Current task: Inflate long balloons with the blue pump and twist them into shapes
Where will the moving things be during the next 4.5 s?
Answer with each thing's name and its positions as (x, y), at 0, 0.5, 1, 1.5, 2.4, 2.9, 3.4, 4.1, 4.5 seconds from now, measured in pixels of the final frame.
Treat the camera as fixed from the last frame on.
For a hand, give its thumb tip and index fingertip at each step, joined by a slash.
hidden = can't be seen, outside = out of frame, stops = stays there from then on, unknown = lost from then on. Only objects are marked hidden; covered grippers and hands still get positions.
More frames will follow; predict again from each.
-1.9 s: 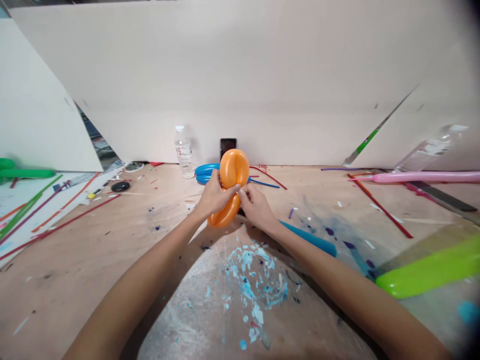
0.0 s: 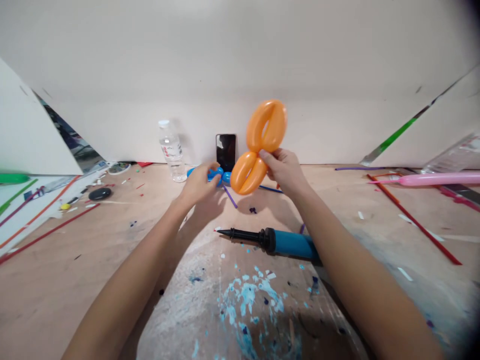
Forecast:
orange two-loop twisted balloon: (258, 150) (270, 149) (258, 154) (250, 169) (249, 164) (242, 182) (234, 183) (234, 188) (237, 185)
blue twisted balloon with thin tail: (216, 175) (213, 173) (210, 172) (210, 142) (141, 142) (223, 129) (226, 133) (229, 139) (133, 83)
left hand: (222, 176)/(223, 169) (206, 184)/(205, 171) (208, 182)/(205, 173) (208, 164)/(208, 152) (216, 159)/(208, 151) (226, 174)/(223, 162) unknown
right hand: (259, 151)/(257, 156) (270, 149)/(269, 155) (260, 149)/(261, 159) (252, 168)/(243, 166) (253, 162)/(250, 166) (249, 164)/(244, 169) (240, 168)/(233, 170) (242, 172)/(237, 176) (242, 179)/(241, 184)

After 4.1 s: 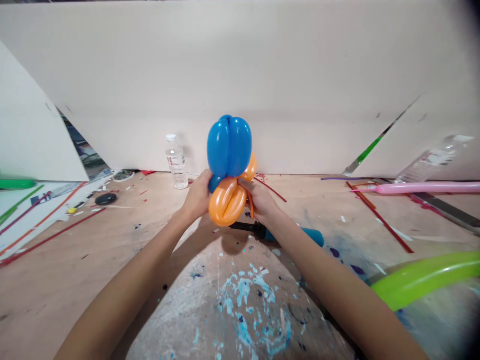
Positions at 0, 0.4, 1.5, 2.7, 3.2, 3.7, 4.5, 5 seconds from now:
orange two-loop twisted balloon: (233, 192) (235, 190) (244, 185) (233, 182) (245, 174) (241, 177) (239, 176) (228, 197)
blue twisted balloon with thin tail: (229, 151) (159, 110) (116, 108) (120, 128) (136, 161) (149, 188) (255, 155) (273, 130)
left hand: (226, 188)/(227, 173) (205, 159)/(201, 153) (213, 163)/(193, 137) (232, 193)/(235, 178) unknown
right hand: (239, 178)/(235, 182) (239, 184)/(238, 190) (246, 181)/(245, 186) (237, 185)/(234, 190) (241, 180)/(241, 185) (238, 184)/(237, 187) (242, 187)/(239, 183) (249, 195)/(242, 198)

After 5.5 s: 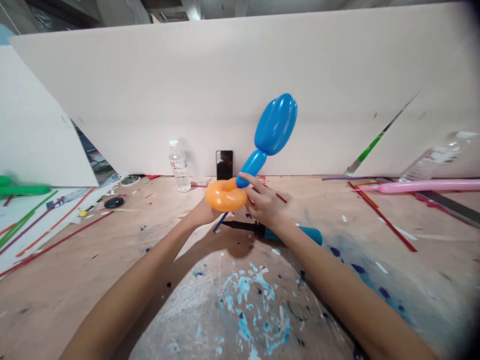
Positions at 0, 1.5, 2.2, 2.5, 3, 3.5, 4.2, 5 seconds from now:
orange two-loop twisted balloon: (227, 195) (235, 184) (238, 177) (237, 178) (235, 177) (240, 174) (240, 168) (254, 164)
blue twisted balloon with thin tail: (271, 136) (255, 185) (231, 145) (227, 150) (225, 193) (222, 164) (223, 163) (242, 165)
left hand: (236, 205)/(239, 195) (225, 209)/(235, 196) (220, 203)/(232, 172) (215, 200)/(226, 173) (214, 201)/(224, 173) (223, 195)/(232, 187) (233, 199)/(241, 193) (234, 195)/(240, 186)
right hand: (248, 195)/(242, 198) (236, 188)/(233, 188) (240, 183)/(238, 183) (239, 185)/(240, 191) (239, 185)/(241, 192) (243, 182)/(242, 185) (248, 182)/(249, 183) (263, 174)/(264, 178)

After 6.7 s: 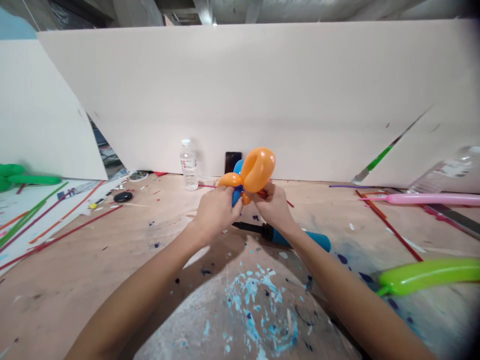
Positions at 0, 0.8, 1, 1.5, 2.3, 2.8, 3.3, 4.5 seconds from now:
orange two-loop twisted balloon: (247, 176) (244, 189) (240, 202) (233, 202) (247, 203) (256, 196) (231, 199) (231, 194)
blue twisted balloon with thin tail: (239, 172) (253, 162) (249, 156) (240, 163) (239, 163) (260, 159) (253, 159) (247, 155)
left hand: (242, 198)/(234, 198) (240, 181)/(243, 187) unknown
right hand: (248, 190)/(246, 190) (253, 195)/(248, 193) (256, 196)/(248, 193) (252, 195)/(245, 191) (255, 186)/(253, 186) unknown

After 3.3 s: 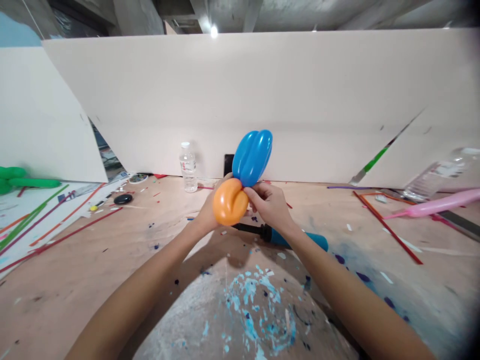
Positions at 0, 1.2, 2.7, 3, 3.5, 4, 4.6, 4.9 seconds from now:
orange two-loop twisted balloon: (230, 200) (230, 196) (240, 199) (243, 201) (246, 197) (233, 188) (230, 188) (228, 185)
blue twisted balloon with thin tail: (251, 161) (245, 158) (219, 171) (221, 175) (257, 156) (232, 158) (232, 166) (227, 165)
right hand: (246, 189)/(249, 199) (248, 190)/(241, 194) (251, 188)/(250, 196) (252, 184)/(250, 195) (261, 179)/(256, 189) (245, 185)/(248, 198) (231, 206)/(233, 216) (241, 195)/(238, 202)

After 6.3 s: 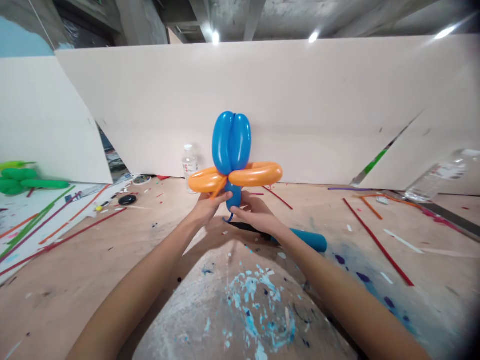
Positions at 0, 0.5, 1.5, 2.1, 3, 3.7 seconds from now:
orange two-loop twisted balloon: (234, 178) (254, 172) (371, 189) (342, 162) (264, 192) (262, 206)
blue twisted balloon with thin tail: (232, 151) (253, 135) (344, 163) (340, 143) (249, 182) (231, 203)
left hand: (232, 194)/(232, 183) (231, 199)/(231, 188) (184, 259)/(191, 254) (189, 266)/(192, 264) (187, 260)/(190, 246) (199, 219)/(201, 206)
right hand: (231, 208)/(230, 203) (245, 193)/(254, 189) (363, 233)/(347, 238) (334, 200)/(338, 198) (291, 202)/(292, 189) (292, 236)/(291, 214)

